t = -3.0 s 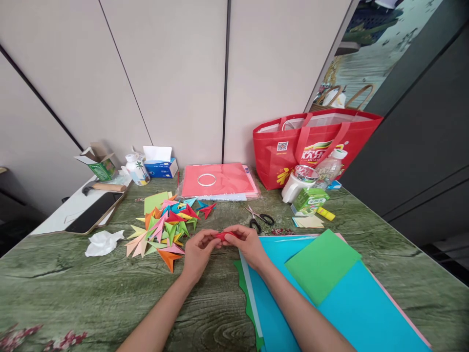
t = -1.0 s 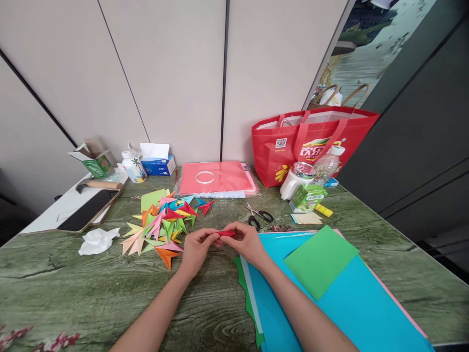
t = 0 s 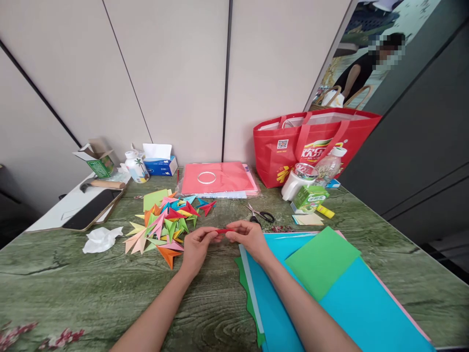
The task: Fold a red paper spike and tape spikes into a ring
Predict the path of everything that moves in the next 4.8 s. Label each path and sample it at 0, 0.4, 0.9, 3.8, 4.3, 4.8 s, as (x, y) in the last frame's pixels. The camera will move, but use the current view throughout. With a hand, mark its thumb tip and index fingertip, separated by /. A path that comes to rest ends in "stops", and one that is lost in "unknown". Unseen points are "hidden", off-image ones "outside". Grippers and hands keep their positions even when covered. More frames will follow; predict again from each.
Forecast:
right hand: (226, 236)/(226, 230) (227, 233)/(227, 230) (226, 231)/(227, 233) (224, 248)/(216, 236) (245, 268)/(239, 253) (227, 238)/(223, 231)

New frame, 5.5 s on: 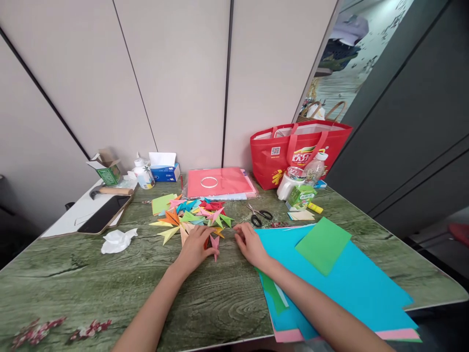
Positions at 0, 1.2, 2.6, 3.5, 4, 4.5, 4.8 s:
pink paper spike: (215, 245) (218, 236) (190, 238) (193, 244) stops
thin white tape roll: (210, 182) (210, 182) (196, 206) (200, 222) stops
red tote bag: (296, 153) (296, 153) (296, 153) (288, 153) stops
left hand: (219, 251)/(218, 231) (207, 235)/(210, 224) (188, 216)/(198, 217) (197, 219)/(200, 224) stops
right hand: (239, 236)/(234, 231) (220, 230)/(215, 225) (203, 214)/(200, 215) (270, 166)/(272, 152) (271, 177)/(271, 162) (275, 176)/(275, 167) (280, 174)/(276, 170)

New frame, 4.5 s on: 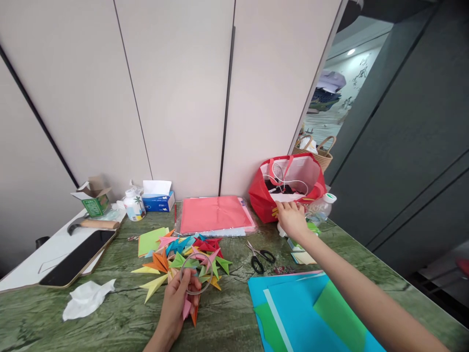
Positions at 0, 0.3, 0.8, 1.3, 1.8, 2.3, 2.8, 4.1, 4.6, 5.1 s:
pink paper spike: (186, 308) (185, 305) (185, 299) (185, 297) (184, 292) (187, 326) outside (227, 348) (237, 339) (237, 336)
thin white tape roll: (197, 274) (195, 273) (195, 271) (194, 270) (194, 269) (200, 281) (234, 288) (267, 339) (267, 343) (273, 323)
red tote bag: (286, 188) (286, 188) (285, 188) (285, 188) (286, 187) (300, 189) stops
left hand: (193, 270)/(197, 274) (191, 270)/(195, 274) (191, 268)/(195, 273) (188, 267)/(194, 271) (189, 268)/(195, 271) (195, 274)/(199, 273) (207, 290)/(211, 281) (226, 306)/(220, 300) (226, 305)/(223, 301) (230, 307)/(227, 307)
right hand: (279, 213)/(277, 203) (283, 211)/(279, 206) (283, 208)/(282, 205) (282, 209)/(280, 207) (284, 210)/(281, 204) (270, 227)/(263, 219) (241, 291)/(239, 274) (224, 302)/(225, 304) (223, 306)/(224, 307) (233, 286)/(232, 283)

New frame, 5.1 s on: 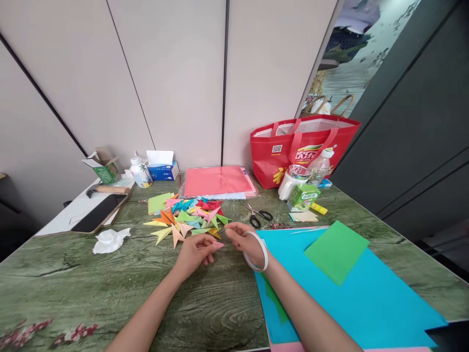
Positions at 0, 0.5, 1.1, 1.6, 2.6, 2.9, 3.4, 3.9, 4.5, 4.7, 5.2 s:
pink paper spike: (217, 245) (222, 257) stops
thin white tape roll: (256, 251) (227, 231) (219, 231) (223, 236) (225, 238) (223, 235) (223, 236) (223, 237) (213, 228) stops
left hand: (222, 245)/(221, 247) (216, 241)/(218, 242) (208, 233)/(213, 233) (210, 242)/(215, 244) (217, 247)/(224, 249) (214, 244)/(213, 254) (214, 245)/(219, 250) (215, 244)/(223, 247) (218, 247)/(220, 240) (219, 249)/(220, 239) (216, 249)/(217, 228)
right hand: (226, 231)/(226, 230) (236, 223)/(232, 218) (232, 226)/(225, 218) (225, 239)/(223, 229) (224, 239)/(223, 233) (227, 235)/(225, 225) (222, 240)/(223, 222) (233, 229)/(223, 231) (220, 243)/(220, 230) (221, 242)/(220, 234) (220, 242)/(219, 237)

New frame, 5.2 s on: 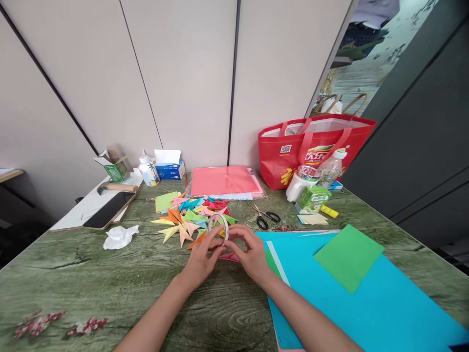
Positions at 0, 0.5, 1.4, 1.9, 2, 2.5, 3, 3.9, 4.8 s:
thin white tape roll: (218, 229) (219, 230) (218, 230) (211, 225) (210, 225) (210, 227) (211, 223) (207, 221) (208, 220)
black-handled scissors: (264, 217) (264, 217) (264, 217) (264, 217) (261, 217) (261, 218) (262, 205) (238, 232) (235, 250)
left hand: (224, 249)/(225, 228) (224, 250)/(225, 230) (223, 248)/(224, 228) (217, 241)/(220, 229) (216, 239)/(214, 221) (216, 236)/(213, 216) (216, 235)/(212, 216) (212, 232)/(210, 225) (213, 233)/(214, 235)
right hand: (228, 242)/(228, 237) (227, 243)/(228, 239) (227, 243)/(228, 240) (250, 225)/(247, 212) (258, 219)/(255, 210) (267, 221)/(266, 214) (262, 212)/(261, 200) (232, 242)/(231, 223) (240, 254)/(226, 257)

